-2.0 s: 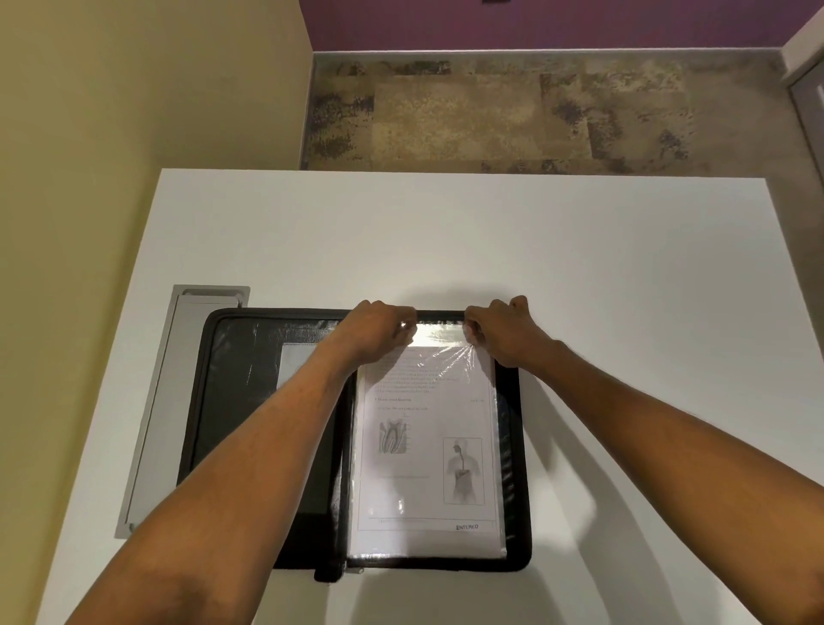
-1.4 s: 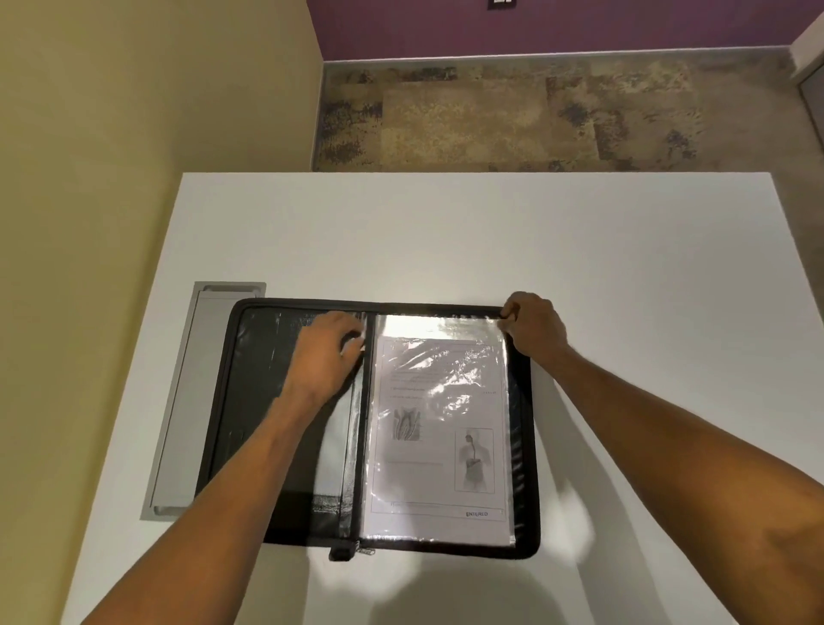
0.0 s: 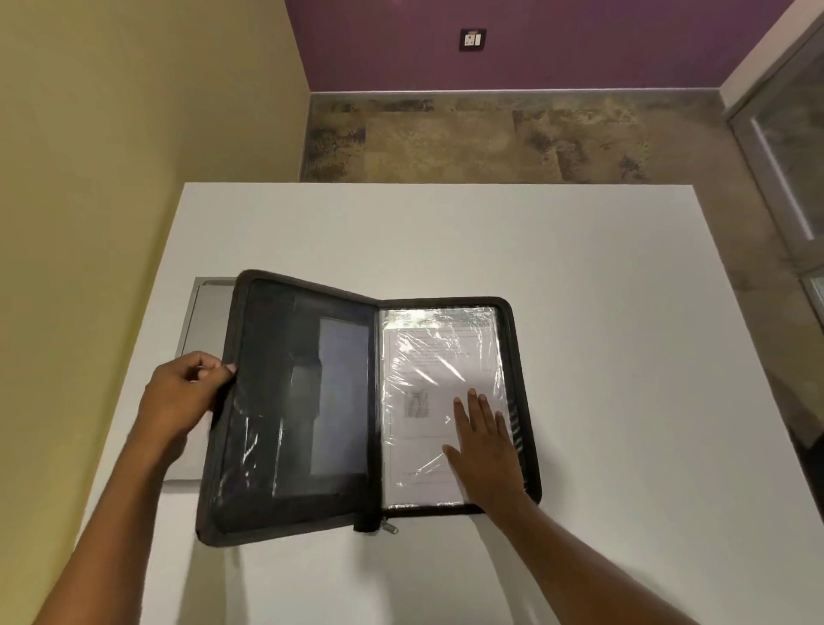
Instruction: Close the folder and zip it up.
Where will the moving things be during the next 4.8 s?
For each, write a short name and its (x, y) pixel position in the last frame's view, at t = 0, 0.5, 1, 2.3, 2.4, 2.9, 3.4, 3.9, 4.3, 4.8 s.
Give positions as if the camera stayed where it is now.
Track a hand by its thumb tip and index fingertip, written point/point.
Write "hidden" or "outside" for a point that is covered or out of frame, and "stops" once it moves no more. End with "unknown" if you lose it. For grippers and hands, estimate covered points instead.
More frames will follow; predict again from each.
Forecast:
black zippered portfolio folder with blue stripe: (381, 407) (451, 418) (464, 403) (465, 405) (465, 403) (465, 405) (464, 411) (463, 409) stops
left hand: (230, 368)/(226, 381) (414, 346)/(397, 365) (475, 433)/(466, 384) (388, 547)/(397, 541) (388, 544)/(397, 541) (389, 541)/(395, 565) (398, 551)/(398, 548) (465, 518)/(480, 480) (457, 522)/(474, 487) (433, 550)/(454, 512)
right hand: (446, 441)/(461, 395) (407, 419)/(417, 376) (534, 414)/(541, 388) (415, 549)/(418, 540) (409, 546)/(415, 542) (422, 537)/(425, 542) (477, 534)/(481, 543) (486, 536)/(490, 543) (533, 530)/(536, 538) (560, 481)/(565, 483)

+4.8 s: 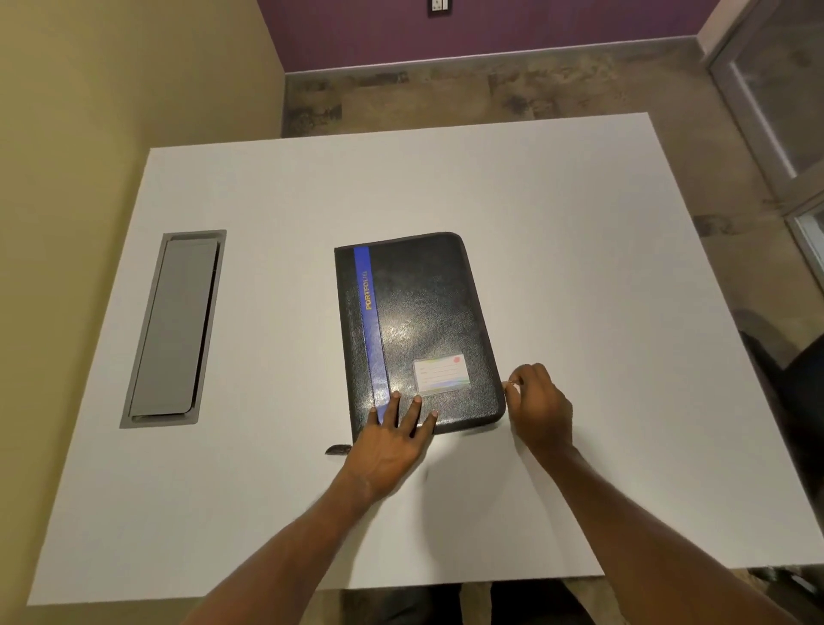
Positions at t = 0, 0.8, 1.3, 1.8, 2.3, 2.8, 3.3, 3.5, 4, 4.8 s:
left hand: (393, 460)/(414, 427) (401, 243)/(389, 237) (404, 245)/(395, 240) (401, 241)/(395, 239) (408, 240)/(402, 239) (413, 242)/(405, 231) (349, 263)/(326, 255) (351, 259)/(334, 249) (354, 258)/(347, 244) (359, 330)/(351, 335)
right hand: (512, 390)/(516, 390) (506, 375)/(505, 384) (501, 335)/(500, 336) (479, 259)/(482, 260) (458, 227)/(455, 226) (403, 228)/(402, 228) (382, 230)/(384, 230) (371, 230)/(373, 232) (356, 227)/(357, 230) (459, 312)/(476, 295)

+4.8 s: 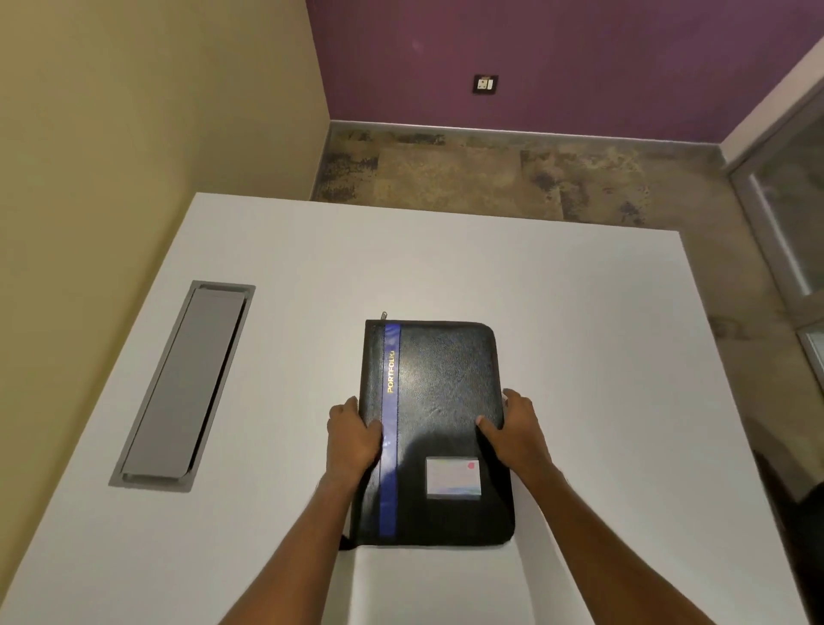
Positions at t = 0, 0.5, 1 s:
black zippered portfolio folder with blue stripe: (431, 429) (434, 431) (395, 368)
left hand: (374, 421)/(365, 423) (383, 448)/(370, 414) (342, 379)/(330, 345)
right hand: (479, 418)/(497, 400) (485, 447)/(501, 427) (443, 388)/(462, 365)

